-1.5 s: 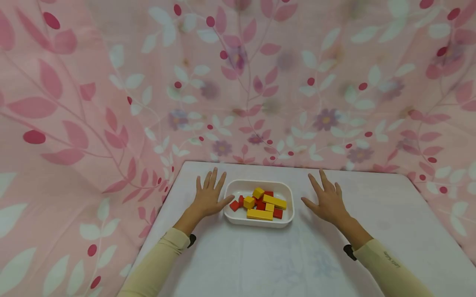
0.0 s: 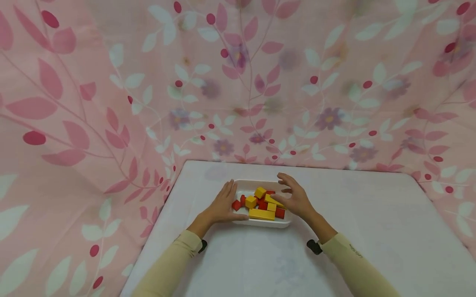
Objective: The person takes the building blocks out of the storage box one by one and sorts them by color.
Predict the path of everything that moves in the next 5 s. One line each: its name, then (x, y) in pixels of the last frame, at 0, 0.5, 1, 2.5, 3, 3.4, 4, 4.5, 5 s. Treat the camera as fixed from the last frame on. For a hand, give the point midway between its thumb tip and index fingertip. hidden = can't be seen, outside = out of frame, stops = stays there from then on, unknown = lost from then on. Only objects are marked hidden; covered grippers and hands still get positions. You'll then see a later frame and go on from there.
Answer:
right hand: (272, 186) (265, 187) (259, 189) (257, 191) (256, 192) (256, 194) (257, 193) (256, 194) (261, 193)

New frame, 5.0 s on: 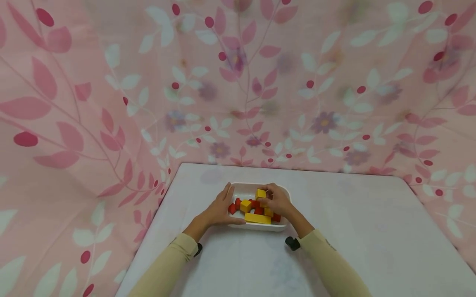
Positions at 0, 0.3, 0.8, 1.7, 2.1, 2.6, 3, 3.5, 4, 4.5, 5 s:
yellow cube block: (261, 194) (267, 194) (280, 189) (298, 186) (299, 191) (297, 196) stops
right hand: (257, 196) (263, 195) (276, 192) (296, 187) (297, 192) (294, 198) stops

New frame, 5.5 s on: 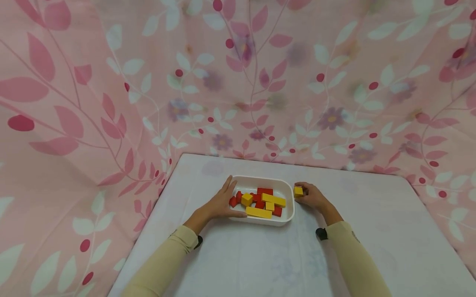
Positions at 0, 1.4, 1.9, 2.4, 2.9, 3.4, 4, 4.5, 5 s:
right hand: (294, 193) (301, 185) (291, 173) (277, 177) (261, 183) (252, 187) (248, 194) (246, 198) (244, 200)

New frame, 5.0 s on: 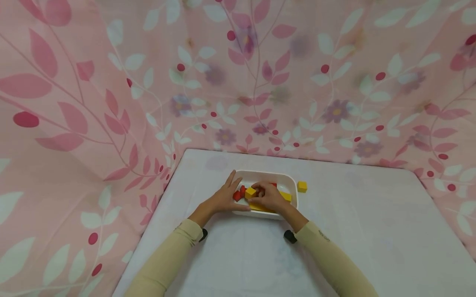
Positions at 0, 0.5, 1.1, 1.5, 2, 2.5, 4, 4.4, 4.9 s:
yellow cube block: (250, 193) (250, 194) (250, 193) (251, 193) (252, 193) (252, 192) (283, 184) (291, 182) (303, 180)
right hand: (248, 195) (247, 196) (247, 196) (247, 196) (249, 196) (248, 196) (280, 187) (289, 184) (301, 181)

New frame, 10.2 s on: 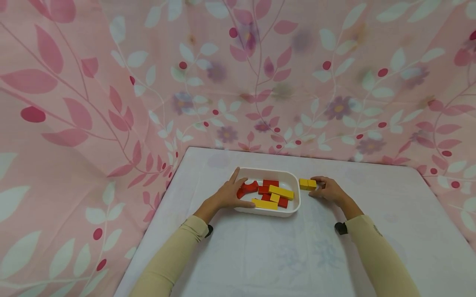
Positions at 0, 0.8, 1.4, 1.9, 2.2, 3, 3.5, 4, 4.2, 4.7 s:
long yellow block: (281, 192) (281, 192) (281, 192) (281, 192) (281, 192) (281, 192) (278, 192) (276, 191) (276, 189) (276, 184)
right hand: (309, 187) (322, 184) (306, 180) (285, 183) (278, 185) (273, 190) (275, 193) (273, 194) (271, 192) (271, 185)

